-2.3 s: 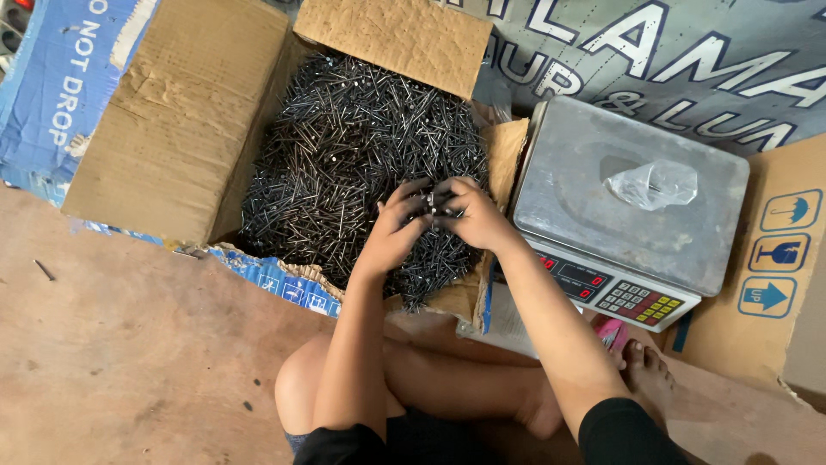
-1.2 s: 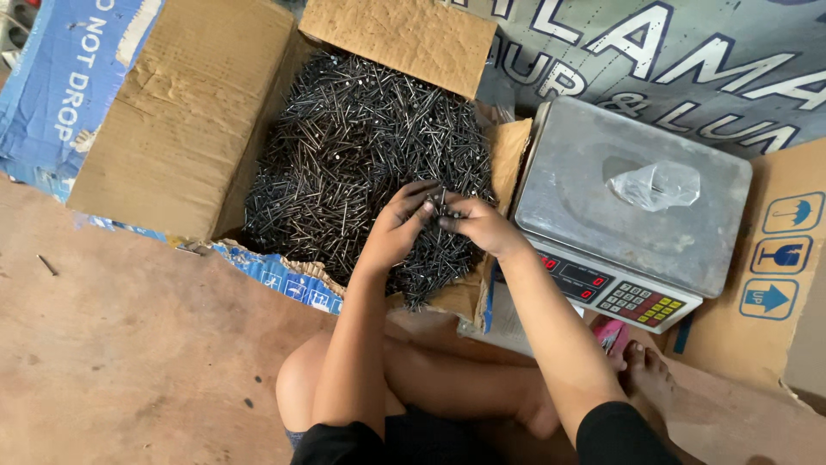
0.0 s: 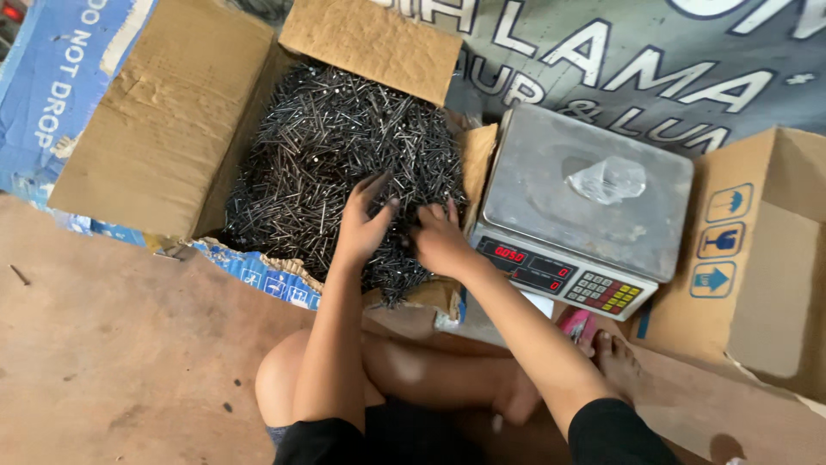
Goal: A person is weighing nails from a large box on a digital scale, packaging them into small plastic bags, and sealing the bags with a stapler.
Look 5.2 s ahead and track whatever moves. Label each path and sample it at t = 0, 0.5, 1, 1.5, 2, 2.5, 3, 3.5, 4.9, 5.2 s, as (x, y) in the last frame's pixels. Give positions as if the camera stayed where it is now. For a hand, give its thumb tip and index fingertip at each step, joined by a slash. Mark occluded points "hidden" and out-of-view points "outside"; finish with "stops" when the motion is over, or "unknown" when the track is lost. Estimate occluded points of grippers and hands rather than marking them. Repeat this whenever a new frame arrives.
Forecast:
small clear plastic bag: (608, 180) (608, 180) (615, 189) (597, 188) (590, 189) (591, 191) (598, 191) (600, 187) stops
small bunch of dark nails: (413, 227) (541, 228) (634, 161) (607, 177) (612, 181) (611, 180) hidden hidden hidden hidden
left hand: (397, 202)/(390, 171) (473, 265)/(466, 223) (608, 212)/(630, 195) (599, 186)/(614, 188) (592, 184)/(608, 189) (589, 185)/(607, 189) (593, 183)/(613, 187) (477, 201)/(485, 167) (401, 191)/(374, 153) (402, 191)/(376, 154)
right hand: (412, 242)/(415, 236) (538, 237)/(541, 233) (631, 161)/(633, 162) (616, 188)/(610, 181) (613, 194)/(622, 186) (611, 194)/(616, 186) (610, 201)/(622, 187) (593, 194)/(595, 180) (397, 189)/(426, 180) (398, 194)/(425, 183)

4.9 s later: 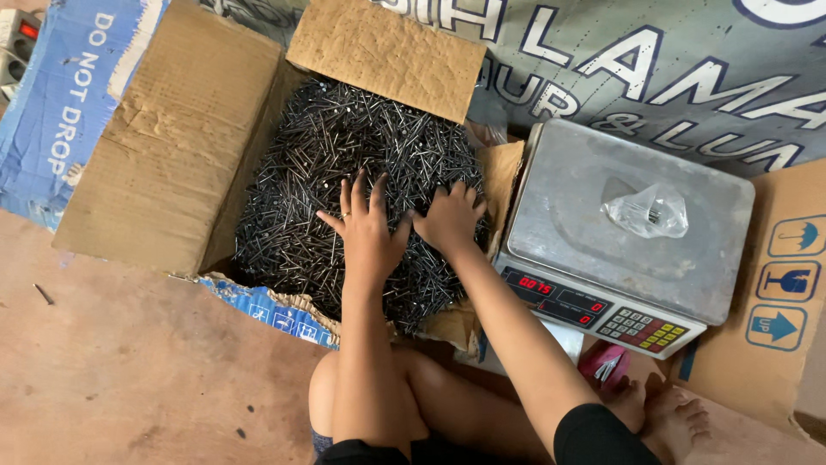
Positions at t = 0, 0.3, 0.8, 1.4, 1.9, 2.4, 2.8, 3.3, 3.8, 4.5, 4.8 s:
small clear plastic bag: (647, 212) (647, 212) (647, 212) (647, 212) (647, 212) (647, 212) (647, 212) (647, 212) (647, 212) (662, 223) (650, 223)
small bunch of dark nails: hidden hidden hidden (440, 213) (451, 208) (443, 205) (442, 200) (467, 212) (658, 199) (656, 214) (655, 214)
left hand: (413, 216)/(384, 177) (414, 216)/(386, 178) (420, 215)/(392, 178) (417, 213)/(391, 177) (424, 213)/(423, 200) (438, 211)/(436, 212) (440, 224)/(444, 208) (447, 234)/(447, 214) (562, 256)/(585, 217) (645, 214)/(651, 209) (645, 215)/(650, 211)
right hand: (410, 211)/(442, 199) (411, 215)/(441, 201) (418, 218)/(436, 211) (438, 226)/(444, 218) (439, 217)/(441, 210) (439, 205)/(443, 199) (446, 206)/(448, 200) (470, 220)/(474, 212) (648, 206)/(655, 198) (662, 223)/(664, 214) (656, 217)/(663, 208)

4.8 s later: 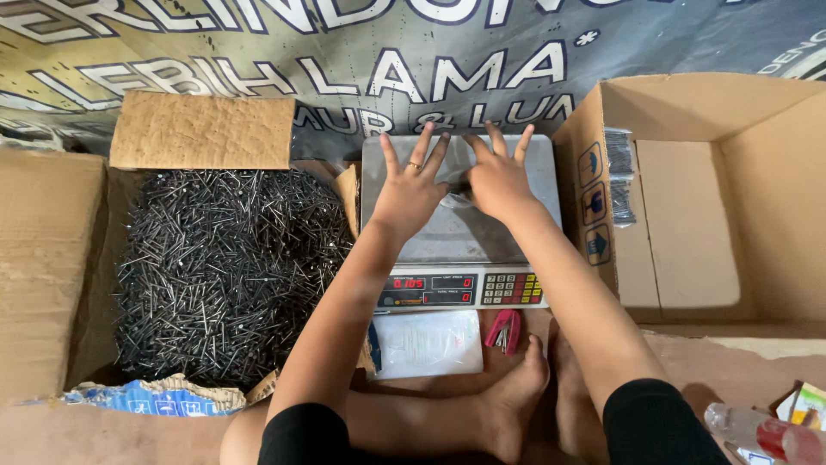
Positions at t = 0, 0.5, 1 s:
left hand: (439, 193)/(443, 188) (438, 184)/(442, 181) (346, 225)/(342, 195)
right hand: (462, 190)/(466, 180) (468, 193)/(464, 187) (455, 199)/(448, 181)

